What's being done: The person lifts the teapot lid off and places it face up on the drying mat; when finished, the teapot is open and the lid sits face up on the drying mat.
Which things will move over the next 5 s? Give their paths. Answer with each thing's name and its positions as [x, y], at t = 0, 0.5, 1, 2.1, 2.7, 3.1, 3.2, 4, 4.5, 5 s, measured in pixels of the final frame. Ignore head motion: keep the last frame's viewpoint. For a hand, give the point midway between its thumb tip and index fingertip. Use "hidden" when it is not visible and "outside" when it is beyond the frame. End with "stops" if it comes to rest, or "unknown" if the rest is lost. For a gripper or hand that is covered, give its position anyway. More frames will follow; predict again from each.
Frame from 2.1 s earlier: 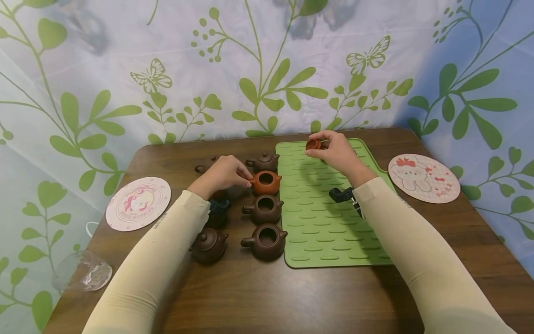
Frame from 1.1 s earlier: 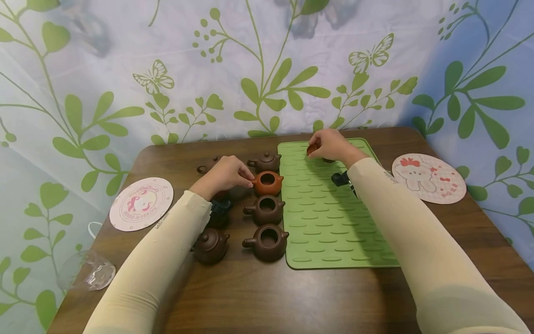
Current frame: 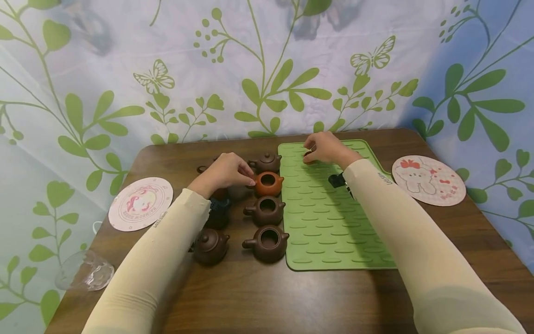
left hand: [258, 181] [256, 164] stops
right hand: [308, 153] [289, 150] [273, 151] [269, 155] [268, 155] [268, 156] [268, 156] [269, 154] [270, 151] [273, 149]

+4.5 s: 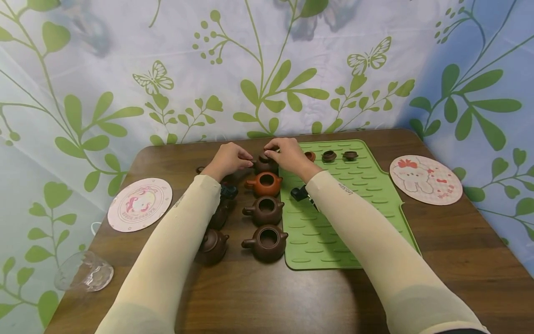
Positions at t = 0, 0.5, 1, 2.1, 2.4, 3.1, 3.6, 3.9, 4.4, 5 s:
dark brown clay teapot lid: [268, 156] [270, 153] [271, 148] [289, 145] [296, 145] [297, 156] [297, 163] stops
right hand: [269, 151] [271, 149] [272, 143] [287, 145] [294, 145] [296, 156] [295, 163] [296, 164] [299, 163] [305, 161]

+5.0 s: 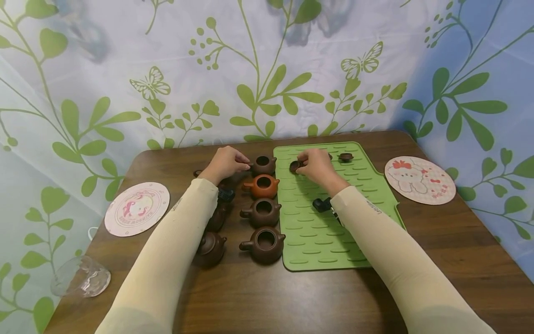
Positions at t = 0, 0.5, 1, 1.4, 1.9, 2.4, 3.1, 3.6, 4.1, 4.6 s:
left hand: [253, 166] [253, 166] [251, 165] [245, 160] [227, 171] [206, 195] [196, 233] [195, 242] [191, 246] [190, 247]
right hand: [301, 164] [301, 164] [301, 164] [301, 165] [292, 167] [250, 185] [202, 238] [198, 243] stops

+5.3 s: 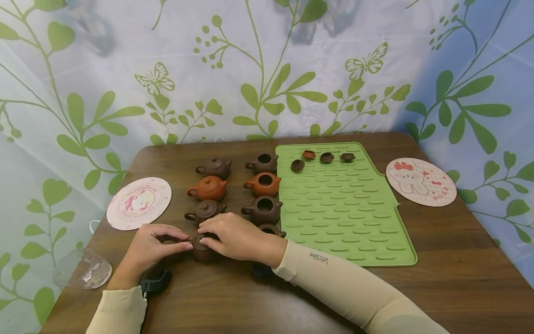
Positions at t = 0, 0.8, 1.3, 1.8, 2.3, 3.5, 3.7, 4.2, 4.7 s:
brown clay teapot lid: [203, 240] [202, 239] [202, 238] [202, 236] [202, 232] [223, 197] [238, 182] [292, 159] [317, 161]
right hand: [202, 238] [202, 238] [201, 236] [202, 232] [198, 229] [217, 200] [234, 184] [289, 158] [315, 160]

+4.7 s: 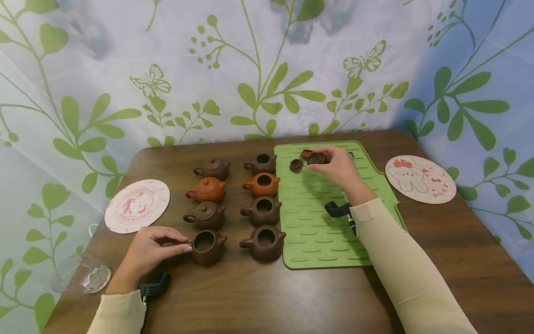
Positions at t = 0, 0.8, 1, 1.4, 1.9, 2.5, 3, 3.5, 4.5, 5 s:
brown clay teapot lid: [316, 161] [319, 172] stops
left hand: [191, 246] [192, 246] [191, 246] [191, 246] [191, 247] [191, 246] [190, 243] [187, 232] [197, 215] [195, 217]
right hand: [314, 159] [318, 172] [318, 173] [320, 167] [324, 162] [324, 162] [322, 161] [320, 160] [224, 189] [206, 212]

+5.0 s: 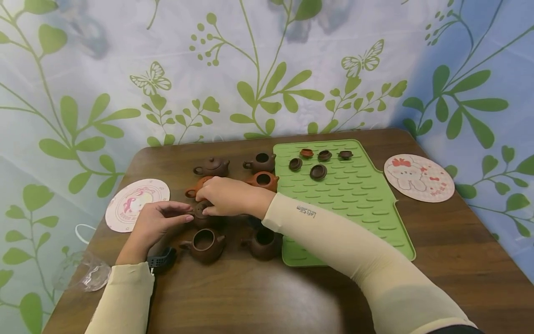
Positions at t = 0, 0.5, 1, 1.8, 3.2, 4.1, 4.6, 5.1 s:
brown clay teapot lid: [204, 209] [202, 211] [203, 211] [202, 210] [204, 202] [213, 191] [234, 182] [260, 177]
right hand: [204, 210] [200, 211] [200, 213] [203, 211] [205, 200] [209, 192] [227, 185] [255, 178]

